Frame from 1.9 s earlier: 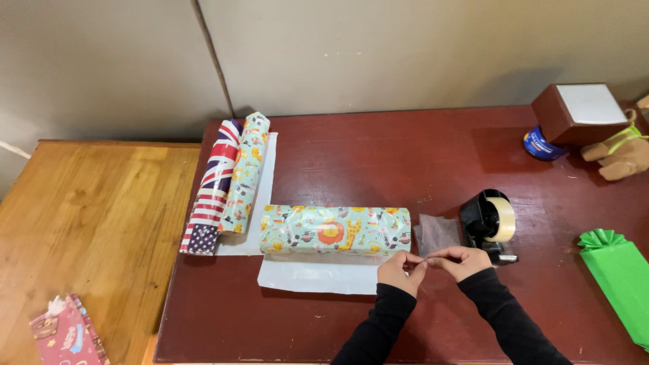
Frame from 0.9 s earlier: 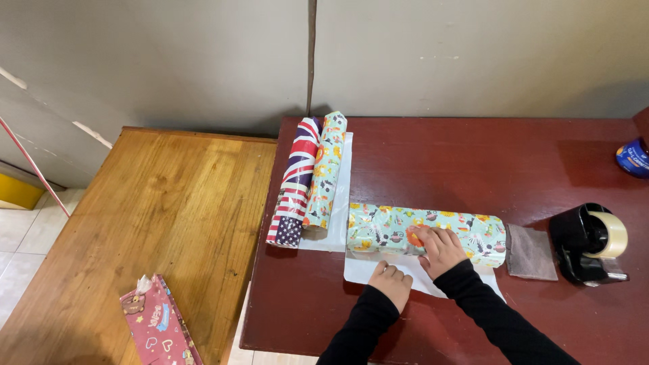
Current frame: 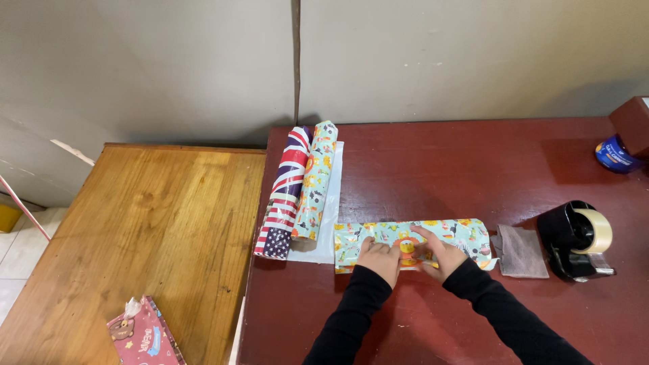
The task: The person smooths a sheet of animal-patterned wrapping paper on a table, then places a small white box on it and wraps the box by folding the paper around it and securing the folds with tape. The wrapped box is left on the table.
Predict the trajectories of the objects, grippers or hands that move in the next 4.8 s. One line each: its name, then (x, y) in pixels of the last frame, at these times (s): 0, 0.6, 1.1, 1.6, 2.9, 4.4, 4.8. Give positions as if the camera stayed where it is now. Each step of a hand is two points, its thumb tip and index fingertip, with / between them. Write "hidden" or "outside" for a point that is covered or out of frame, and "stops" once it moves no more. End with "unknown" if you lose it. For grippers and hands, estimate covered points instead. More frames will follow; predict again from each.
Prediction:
strip of clear tape: (415, 229) (415, 222) (416, 221) (418, 222) (417, 253) (412, 247) (415, 243)
left hand: (398, 259)/(394, 257) (378, 262)/(366, 260) (353, 247)/(343, 245) (411, 256)/(397, 224) (406, 252)/(398, 225) stops
right hand: (418, 268)/(415, 225) (423, 259)/(416, 221) (420, 256)/(419, 220) (421, 255)/(420, 220) (421, 257)/(419, 255) (414, 253)/(416, 247) (418, 245)/(419, 238)

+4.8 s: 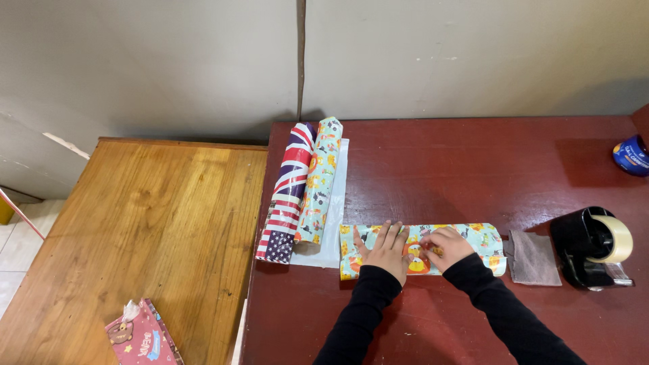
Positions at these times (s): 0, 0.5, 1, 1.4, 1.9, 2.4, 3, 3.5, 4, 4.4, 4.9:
left hand: (410, 254)/(405, 229) (410, 254)/(404, 229) (412, 252)/(406, 229) (413, 253)/(404, 229) (428, 266)/(421, 237) (397, 256)/(385, 228) (405, 248)/(389, 221) (389, 250)/(374, 221) (404, 258)/(394, 230) (349, 244)/(336, 246) (356, 253)/(349, 257)
right hand: (425, 249)/(426, 241) (422, 255)/(420, 252) (415, 280)/(423, 250) (414, 289)/(419, 246) (432, 261)/(434, 233) (431, 261)/(443, 230) (433, 255)/(450, 226) (443, 257)/(461, 228) (436, 262)/(445, 234) (492, 240)/(502, 232) (481, 257)/(478, 254)

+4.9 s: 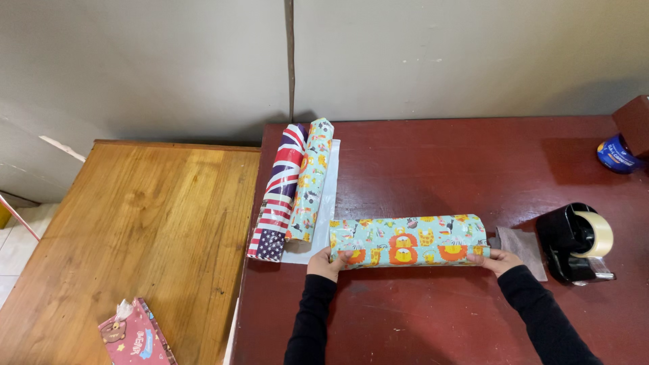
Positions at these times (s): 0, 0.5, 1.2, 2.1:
animal-patterned wrapping paper sheet: (408, 242) (418, 257) (412, 243) (412, 246)
left hand: (348, 251)/(341, 255) (345, 233)/(342, 245) (345, 239)/(340, 245) (390, 262)/(395, 219)
right hand: (470, 254)/(468, 252) (483, 240)/(478, 247) (482, 241)/(479, 243) (421, 266)/(416, 222)

